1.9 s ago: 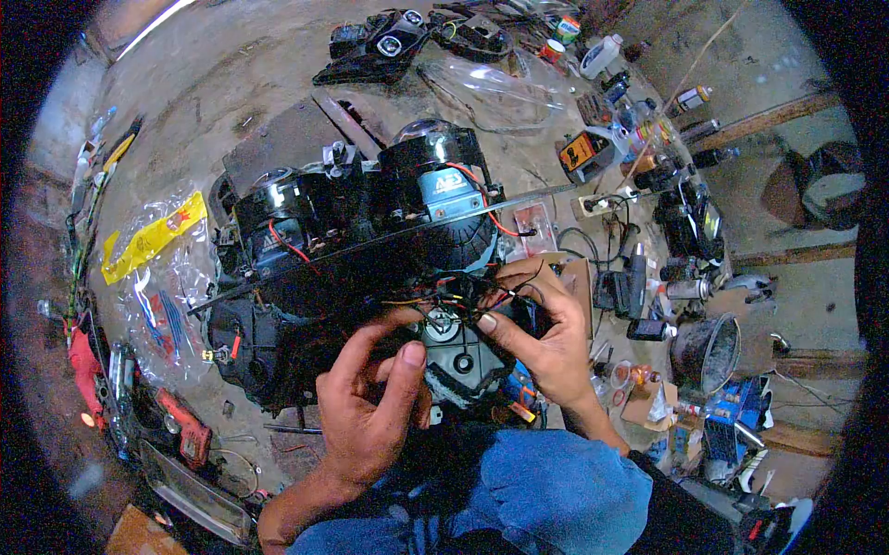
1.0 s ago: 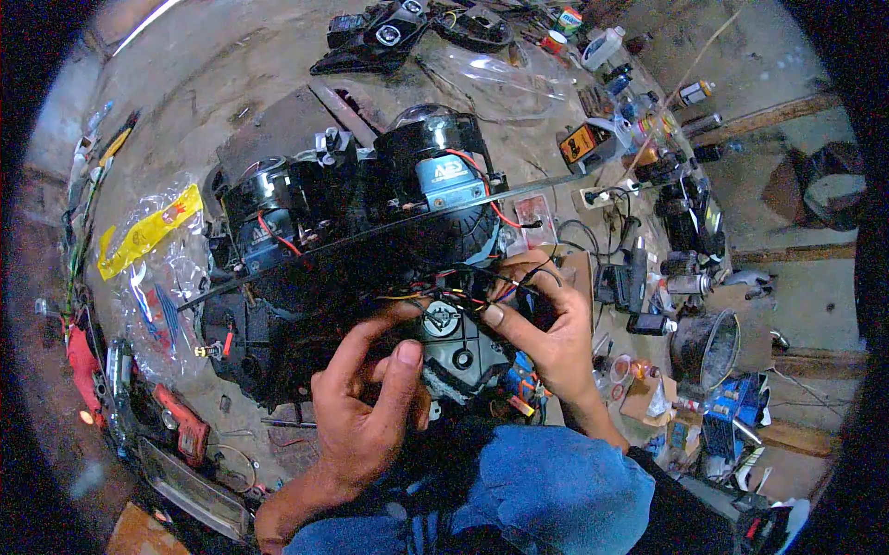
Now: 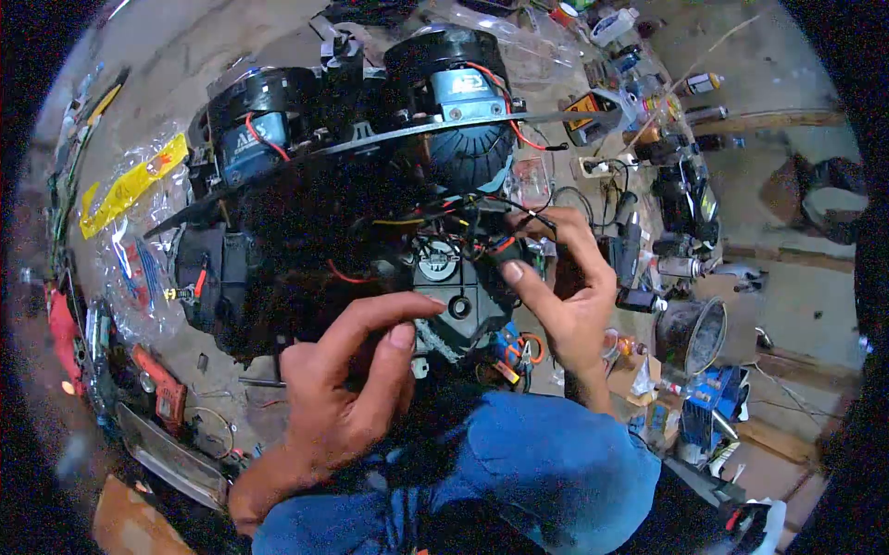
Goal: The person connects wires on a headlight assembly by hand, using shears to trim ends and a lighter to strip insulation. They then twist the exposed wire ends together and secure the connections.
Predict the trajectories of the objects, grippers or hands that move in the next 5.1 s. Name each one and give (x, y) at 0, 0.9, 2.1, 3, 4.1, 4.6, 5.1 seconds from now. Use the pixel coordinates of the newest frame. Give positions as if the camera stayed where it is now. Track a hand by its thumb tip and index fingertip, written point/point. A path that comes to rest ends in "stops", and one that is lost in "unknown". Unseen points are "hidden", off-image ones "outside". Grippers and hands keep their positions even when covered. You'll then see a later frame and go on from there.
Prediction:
multicolored wiring harness with connectors: (492, 239) (513, 244) (492, 234) (493, 235) (482, 243) stops
left hand: (400, 329)/(424, 309) (400, 340)/(420, 322) (347, 293)/(355, 276) (349, 288)/(345, 274) (348, 294)/(340, 275) (345, 288)/(342, 275) (344, 288)/(340, 272)
right hand: (506, 269)/(521, 231) (526, 271)/(529, 260) (502, 257)/(508, 215) (508, 257)/(512, 240) (514, 282)/(511, 261) (520, 287)/(519, 261) (487, 279)/(508, 260)

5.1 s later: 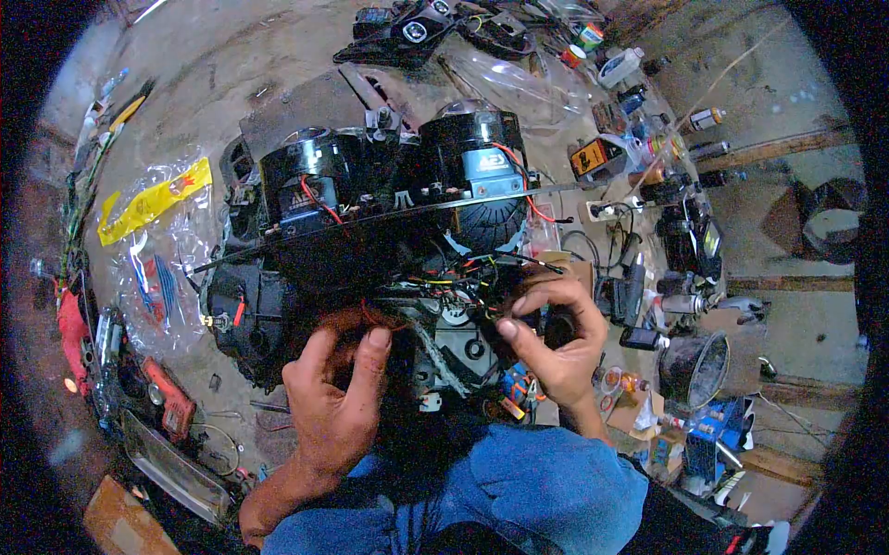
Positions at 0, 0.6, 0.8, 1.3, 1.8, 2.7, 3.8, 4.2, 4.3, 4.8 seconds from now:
red wire with black sleeve: (367, 311) (364, 313) (364, 313) (362, 313) (361, 312) (366, 315) (391, 347) (362, 336) (355, 338) (345, 334)
multicolored wiring harness with connectors: (497, 294) (511, 284) (516, 284) (518, 283) (518, 285) (508, 292) (522, 297) (520, 293) (518, 292) (508, 289)
left hand: (376, 329)/(371, 314) (377, 333)/(372, 323) (377, 331)/(373, 322) (377, 334)/(370, 318) (373, 328)/(370, 321) (372, 332)/(374, 318) (420, 373)/(414, 355) (400, 367)/(384, 349) (390, 364)/(374, 344) (365, 368)/(352, 347)
right hand: (500, 325)/(519, 309) (530, 294)/(542, 269) (539, 291)/(545, 273) (547, 286)/(547, 275) (539, 293)/(545, 279) (538, 302)/(542, 283) (551, 314)/(552, 299) (544, 351)/(542, 320) (537, 358)/(533, 326) (479, 405)/(454, 373)

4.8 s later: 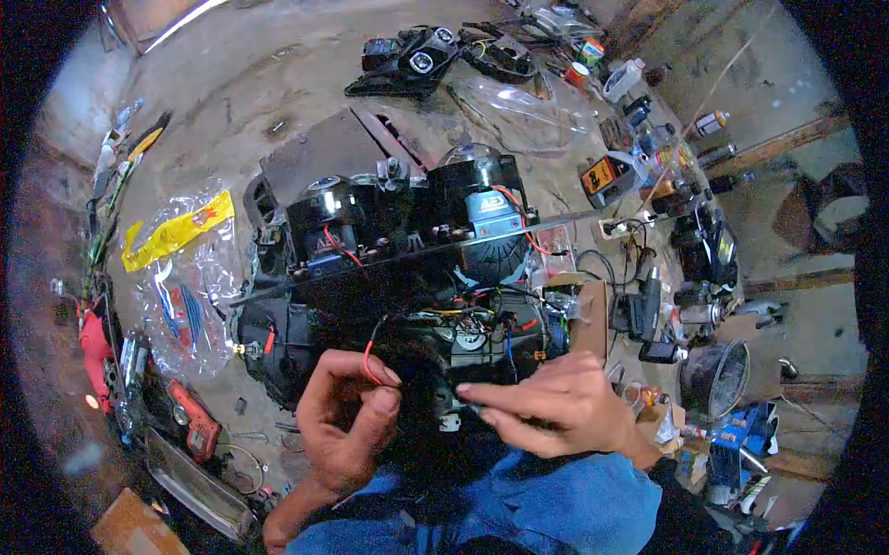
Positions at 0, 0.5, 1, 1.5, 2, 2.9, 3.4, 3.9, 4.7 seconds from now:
red wire with black sleeve: (368, 361) (372, 360) (376, 360) (399, 354) (402, 350) (358, 349) (375, 342) (377, 345) (372, 356)
thin red wire lead: hidden hidden (475, 329) (458, 356) (489, 374) (479, 361) (494, 330) (493, 357) (427, 370)
left hand: (386, 390)/(375, 372) (396, 391)/(381, 371) (403, 393)/(385, 372) (426, 377)/(419, 356) (441, 377)/(440, 357) (369, 363)/(374, 349) (403, 351)/(396, 340) (399, 356)/(400, 341) (388, 379)/(386, 353)
right hand: (491, 422)/(467, 394) (489, 386)/(472, 343) (485, 363)/(484, 339) (472, 380)/(479, 362) (506, 389)/(505, 379) (495, 378)/(494, 355) (527, 334)/(528, 307) (525, 397)/(549, 346) (469, 395)/(455, 364)

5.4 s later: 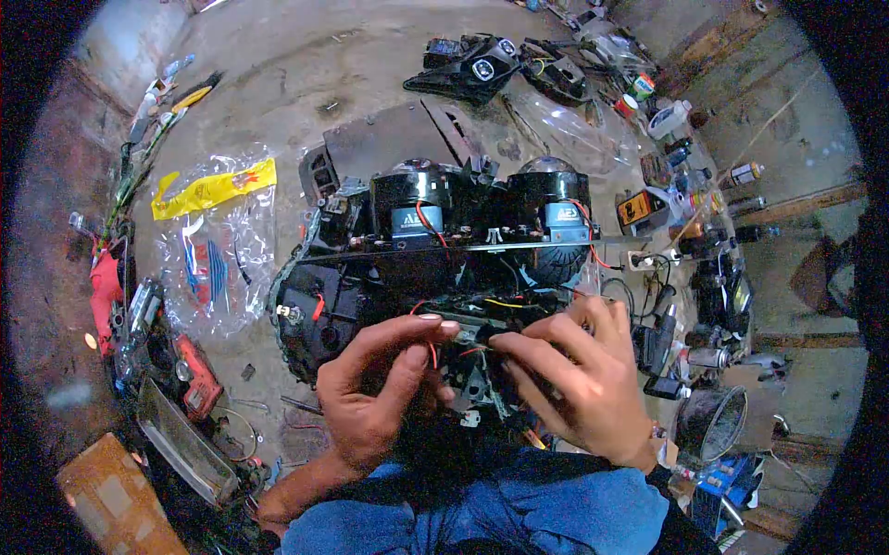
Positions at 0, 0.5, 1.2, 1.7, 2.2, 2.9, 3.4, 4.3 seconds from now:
red wire with black sleeve: (429, 340) (446, 348) (473, 359) (488, 348) (502, 336) hidden hidden hidden
thin red wire lead: (475, 348) (514, 312) (488, 357) (537, 343) (525, 340) (517, 336) hidden hidden
left hand: (427, 353)/(428, 323) (472, 334)/(477, 304) (472, 345)/(480, 337) (465, 386)/(477, 364) (493, 348)/(491, 332) (508, 351)/(502, 335) (488, 361)/(491, 344) (478, 350)/(497, 330)
right hand: (519, 369)/(503, 338) (555, 340)/(546, 301) (514, 368)/(510, 336) (549, 351)/(552, 334) (539, 350)/(545, 334) (532, 347)/(535, 319) (522, 366)/(527, 332) (528, 393)/(541, 368)

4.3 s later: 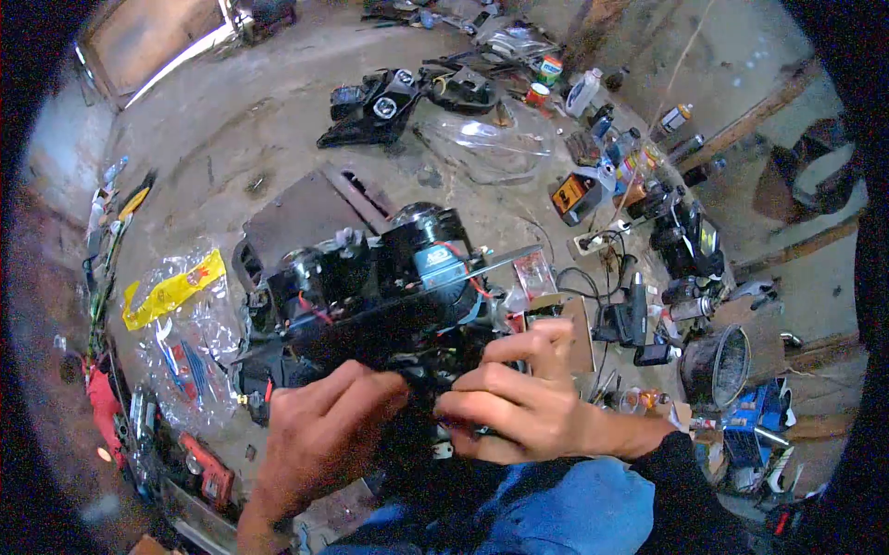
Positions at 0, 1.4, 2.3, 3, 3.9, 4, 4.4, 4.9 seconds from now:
thin red wire lead: hidden (417, 393) (415, 388) (459, 400) (495, 425) (503, 423) (510, 415) (487, 391)
left hand: (391, 402)/(397, 383) (397, 402)/(396, 390) (391, 400)/(392, 378) (359, 387)/(362, 364) (490, 459)/(480, 423) (497, 454)/(481, 416) (496, 431)/(501, 412) (443, 413)/(473, 406)
right hand: (452, 428)/(447, 407) (444, 403)/(418, 399) (430, 403)/(406, 363) (476, 376)/(470, 366) (498, 433)/(499, 419) (506, 437)/(509, 421) (530, 423)/(530, 403) (524, 443)/(540, 419)

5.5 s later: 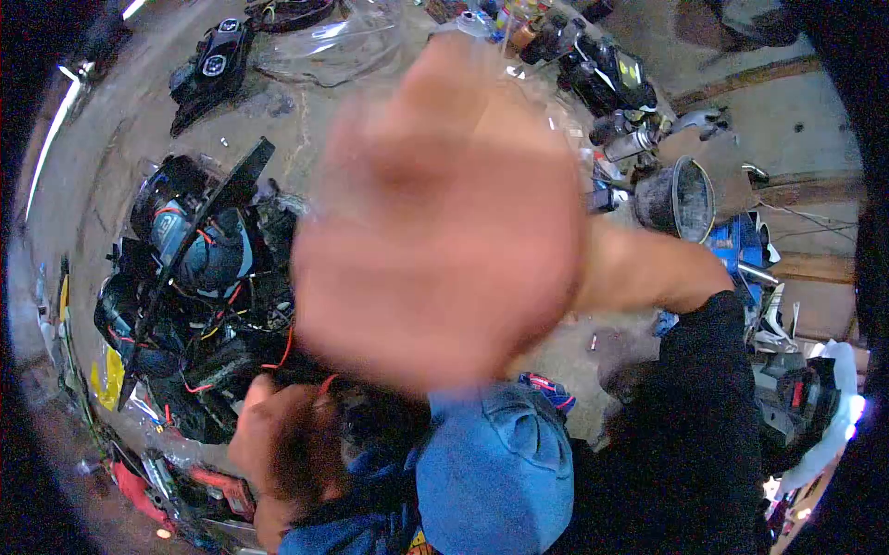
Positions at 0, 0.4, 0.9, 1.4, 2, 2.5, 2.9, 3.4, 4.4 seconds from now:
yellow and green lighter: (487, 341) (487, 341) (482, 350) (453, 395) (342, 430) (339, 420) (321, 382) (338, 433) (364, 430)
thin red wire lead: (326, 384) (306, 357) (288, 363) (288, 381) (311, 400) (306, 398) (299, 389) (312, 392) (275, 376)
left hand: (307, 400)/(303, 367) (307, 368)/(291, 358) (292, 394)/(266, 367) (294, 400)/(264, 388) (315, 417)/(287, 408) (307, 411)/(284, 402) (299, 407)/(276, 404) (310, 413)/(286, 404) (280, 398)/(262, 391)
right hand: (358, 369)/(368, 306) (488, 329)/(499, 327) (492, 331)/(496, 329) (456, 356)/(441, 348) (339, 357)/(359, 397) (343, 340)/(358, 391) (340, 368)/(321, 341) (349, 397)/(304, 375) (343, 368)/(315, 323)

